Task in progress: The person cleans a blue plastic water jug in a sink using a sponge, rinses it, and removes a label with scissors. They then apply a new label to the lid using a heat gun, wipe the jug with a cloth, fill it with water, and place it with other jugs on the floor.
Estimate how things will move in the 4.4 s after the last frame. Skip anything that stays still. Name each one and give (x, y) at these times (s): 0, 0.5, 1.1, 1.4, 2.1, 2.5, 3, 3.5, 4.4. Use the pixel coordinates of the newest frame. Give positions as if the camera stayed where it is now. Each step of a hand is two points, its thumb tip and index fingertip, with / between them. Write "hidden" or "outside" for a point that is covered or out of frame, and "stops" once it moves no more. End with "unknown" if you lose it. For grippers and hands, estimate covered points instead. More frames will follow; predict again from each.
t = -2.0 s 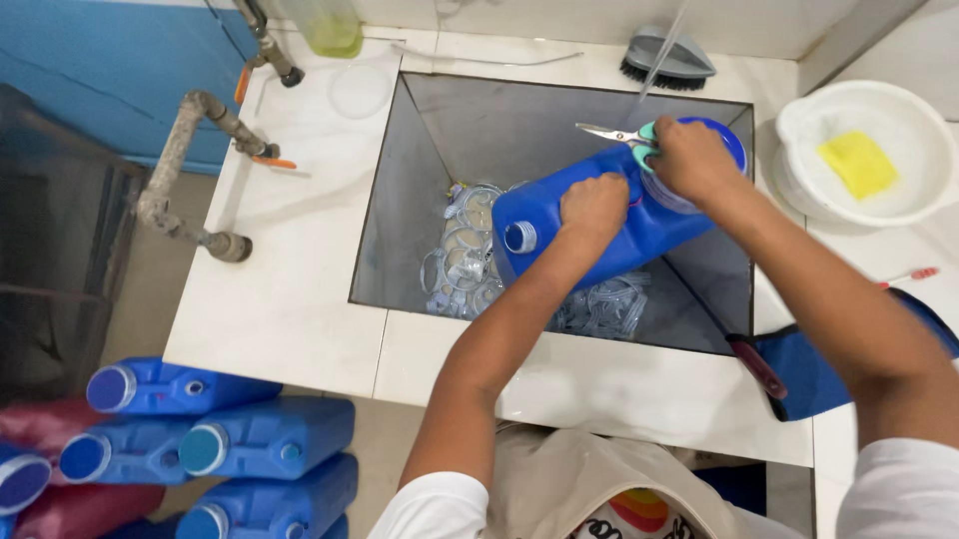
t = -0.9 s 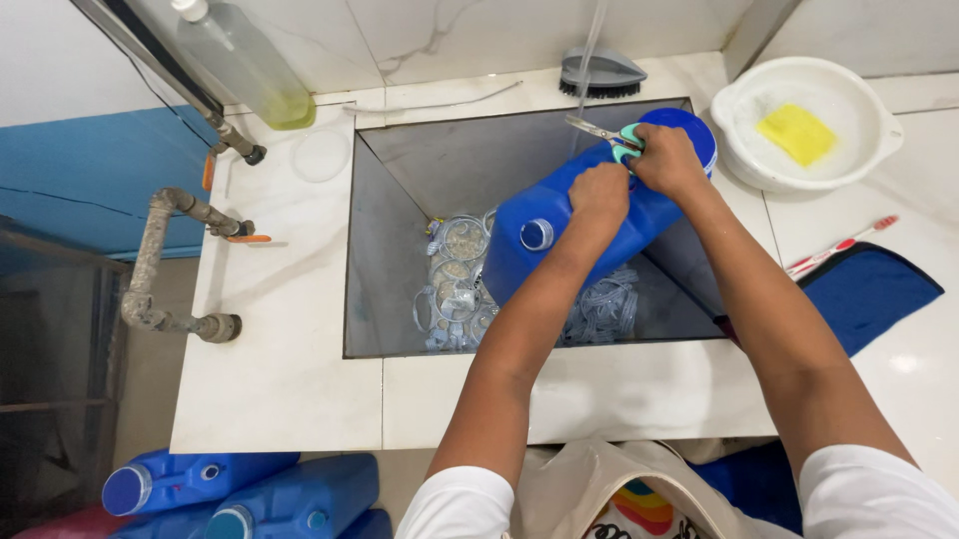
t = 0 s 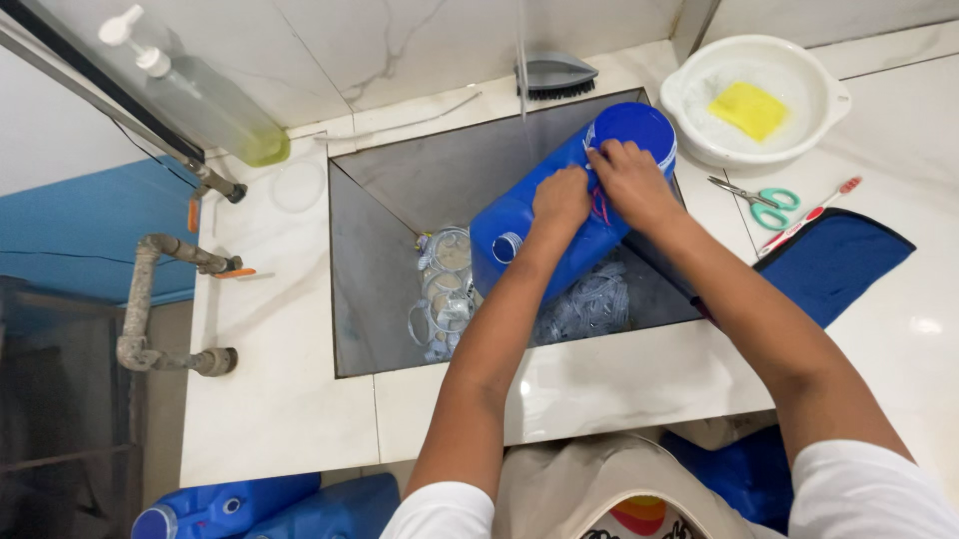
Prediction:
blue plastic water jug: (557, 222) (551, 218) (547, 232) (544, 235) (542, 230) (531, 238) (535, 241) (588, 258) (588, 258)
round blue jug lid: (634, 135) (634, 135) (594, 158) (603, 181) (586, 158) (576, 223) (566, 169) (562, 100) (566, 124)
large clear plastic seal band: (659, 162) (631, 161) (558, 204) (582, 215) (569, 203) (535, 258) (527, 168) (539, 94) (517, 158)
left hand: (579, 185)/(577, 182) (564, 188)/(565, 185) (544, 200)/(535, 194) (539, 201)/(534, 196) (529, 190)/(529, 185) (525, 211)/(520, 205) (519, 215)/(521, 205) (571, 103)/(533, 78) (475, 62)/(476, 69)
right hand: (608, 181)/(595, 156) (583, 168)/(580, 161) (565, 198)/(563, 140) (557, 175)/(575, 170) (570, 200)/(555, 131) (621, 257)/(545, 226) (574, 200)/(534, 135) (543, 146)/(562, 74) (598, 68)/(594, 102)

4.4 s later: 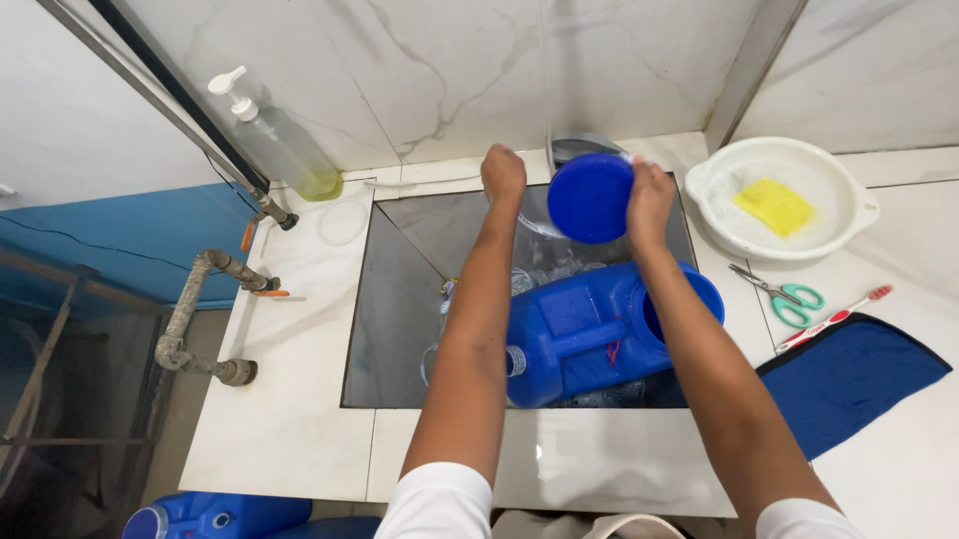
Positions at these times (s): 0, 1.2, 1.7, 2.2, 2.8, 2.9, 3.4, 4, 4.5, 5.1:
blue plastic water jug: (599, 329) (599, 329) (599, 329) (599, 329) (601, 331) (600, 319) (541, 285) (495, 286) (485, 296) (508, 296)
round blue jug lid: (592, 198) (608, 198) (549, 211) (367, 260) (309, 292) stops
yellow sponge: (775, 207) (738, 166) (556, 212) (591, 191) (657, 279) (640, 260) (559, 172) (490, 313) (493, 337) (505, 214)
left hand: (519, 131)/(519, 138) (575, 154)/(600, 157) (533, 190)/(561, 191) (414, 258)/(404, 236) (628, 351)/(618, 331) (619, 332)/(607, 314) (538, 270)/(508, 271) (443, 270)/(432, 290) (424, 280)/(422, 306) (452, 266)/(448, 279)
right hand: (632, 150)/(626, 179) (737, 165)/(736, 149) (563, 204)/(561, 186) (599, 186)/(593, 171) (644, 279)/(659, 281) (626, 276)/(639, 275) (572, 170)/(569, 172) (502, 338)/(488, 311) (504, 344)/(494, 337) (500, 241)/(518, 212)

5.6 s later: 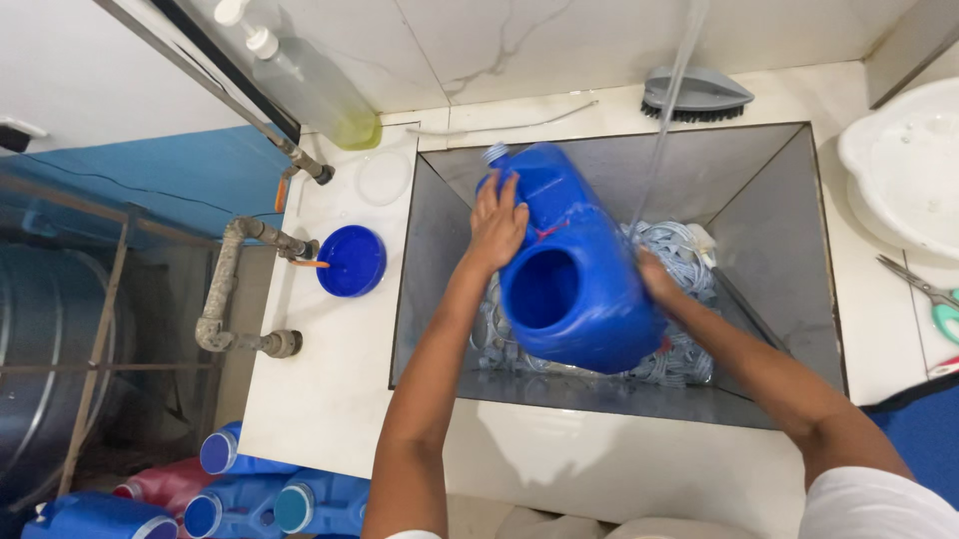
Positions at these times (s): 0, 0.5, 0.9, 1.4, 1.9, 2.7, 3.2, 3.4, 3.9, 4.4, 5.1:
blue plastic water jug: (572, 266) (568, 271) (570, 277) (546, 272) (569, 261) (611, 245) (597, 250) (588, 251) (601, 247) (586, 240) (580, 241)
yellow sponge: (578, 166) (583, 160) (586, 155) (560, 205) (579, 217) (728, 156) (799, 127) (834, 138) (932, 171) stops
left hand: (525, 203)/(511, 170) (545, 227)/(523, 186) (541, 252)/(525, 222) (490, 216)/(480, 207) (555, 199)/(542, 186) (612, 188)/(571, 198) (589, 217)/(556, 211) (575, 216)/(545, 212) (608, 196)/(607, 211) (578, 148)/(577, 159) (580, 165)/(586, 172)
right hand: (633, 226)/(612, 236) (571, 139)/(580, 150) (603, 164)/(591, 169) (560, 235)/(572, 204) (580, 252)/(585, 224) (714, 153)/(718, 142) (783, 150)/(816, 113) (876, 140)/(872, 126) (643, 112)/(633, 132) (643, 95)/(631, 106) (911, 290)/(944, 276)

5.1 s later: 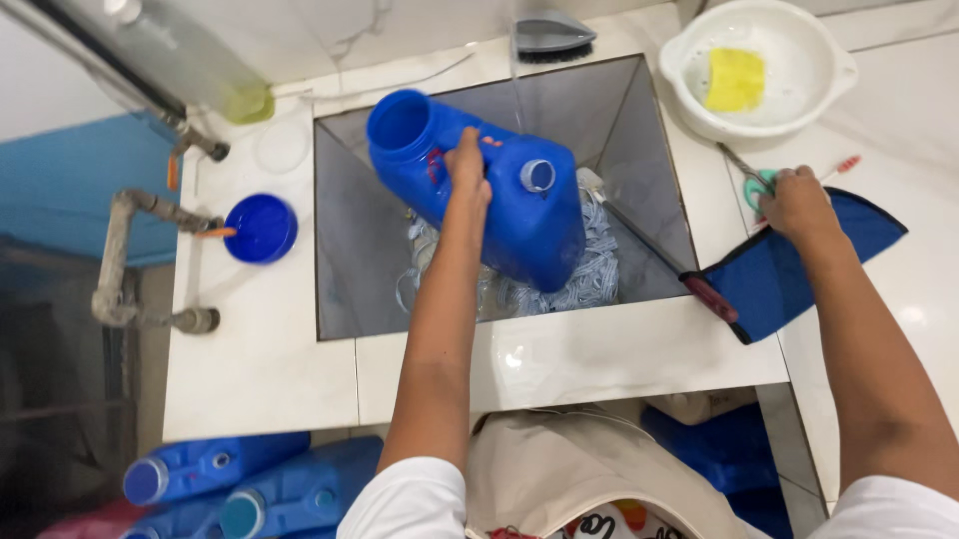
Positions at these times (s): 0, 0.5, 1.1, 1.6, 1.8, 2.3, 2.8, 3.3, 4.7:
scissors with teal handles: (754, 180) (621, 212) (629, 204) (625, 212) (608, 224) (645, 235) (553, 186) (556, 183) (507, 110)
left hand: (475, 121)/(482, 128) (502, 120)/(504, 128) (514, 121)/(517, 128) (517, 129)/(513, 135) (511, 132)/(507, 135) (479, 129)/(480, 130) (464, 138)/(458, 147) (461, 137)/(455, 151) (473, 148)/(462, 156)
right hand: (750, 194)/(770, 179) (644, 233)/(651, 200) (661, 215)/(670, 194) (638, 223)/(665, 222) (620, 242)/(667, 234) (656, 239)/(681, 227) (566, 190)/(561, 170) (565, 185)/(568, 170) (512, 120)/(524, 107)

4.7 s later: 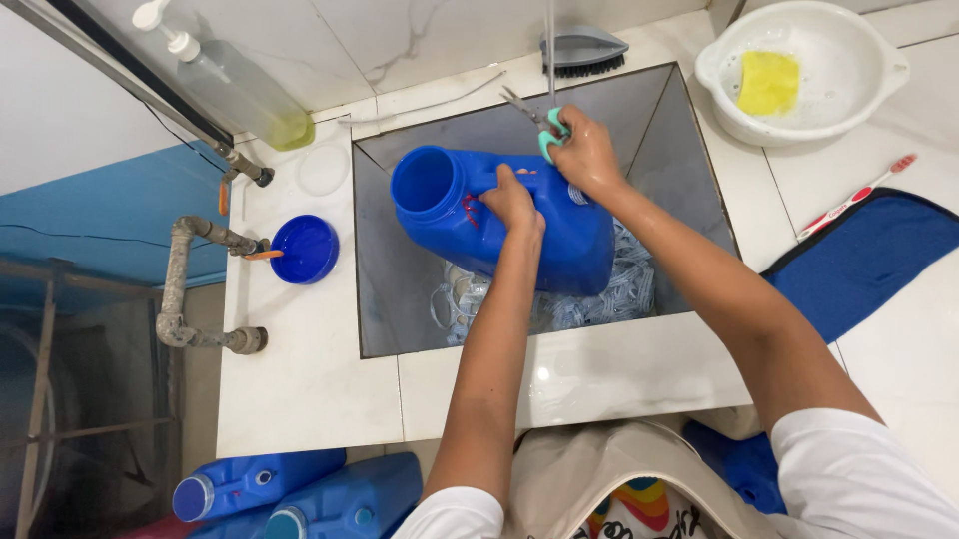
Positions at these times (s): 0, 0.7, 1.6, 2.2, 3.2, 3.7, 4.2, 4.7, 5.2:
scissors with teal handles: (542, 124) (556, 199) (747, 187) (726, 142) stops
left hand: (503, 162)/(492, 171) (487, 153)/(480, 158) (499, 139)/(489, 150) (501, 123)/(490, 138) (480, 127)/(481, 135) (496, 124)/(483, 142) (491, 128)/(488, 138) (502, 139)/(489, 148) (491, 144)/(482, 155)
right hand: (543, 133)/(555, 120) (565, 202)/(563, 185) (752, 184)/(773, 149) (554, 124)/(577, 124) (560, 160)/(544, 144) (560, 127)/(553, 105) (553, 127)/(592, 140) (557, 157)/(582, 141) (578, 173)/(560, 144)

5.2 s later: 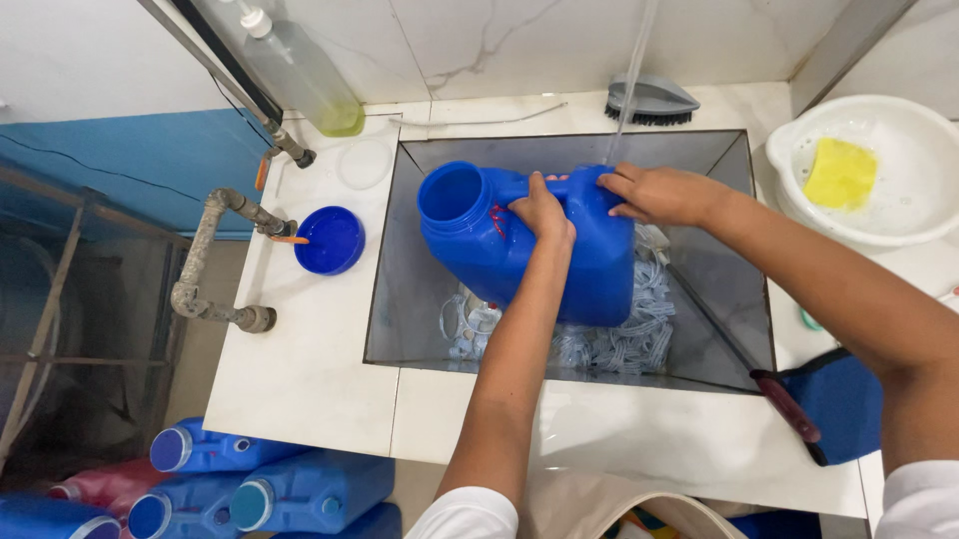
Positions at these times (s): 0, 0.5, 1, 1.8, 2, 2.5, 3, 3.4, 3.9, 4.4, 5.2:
blue plastic water jug: (532, 240) (529, 242) (528, 241) (532, 242) (538, 241) (555, 248) (590, 251) (577, 238) (579, 236) (591, 237) (461, 223)
left hand: (534, 169)/(522, 177) (528, 167)/(517, 174) (522, 170)/(518, 180) (536, 167)/(537, 170) (549, 178)/(552, 183) (541, 238)/(525, 213) (610, 245)/(588, 233) (567, 220)/(554, 198) (562, 201)/(539, 182) (582, 210)/(571, 193) (381, 210)/(363, 222)
right hand: (616, 217)/(604, 184) (609, 190)/(611, 172) (587, 200)/(602, 180) (594, 222)/(602, 190) (600, 211)/(635, 224) (601, 108)/(581, 120) (607, 94)/(599, 101) (545, 183)/(591, 204) (582, 175)/(612, 186) (617, 95)/(606, 107) (580, 190)/(576, 181)

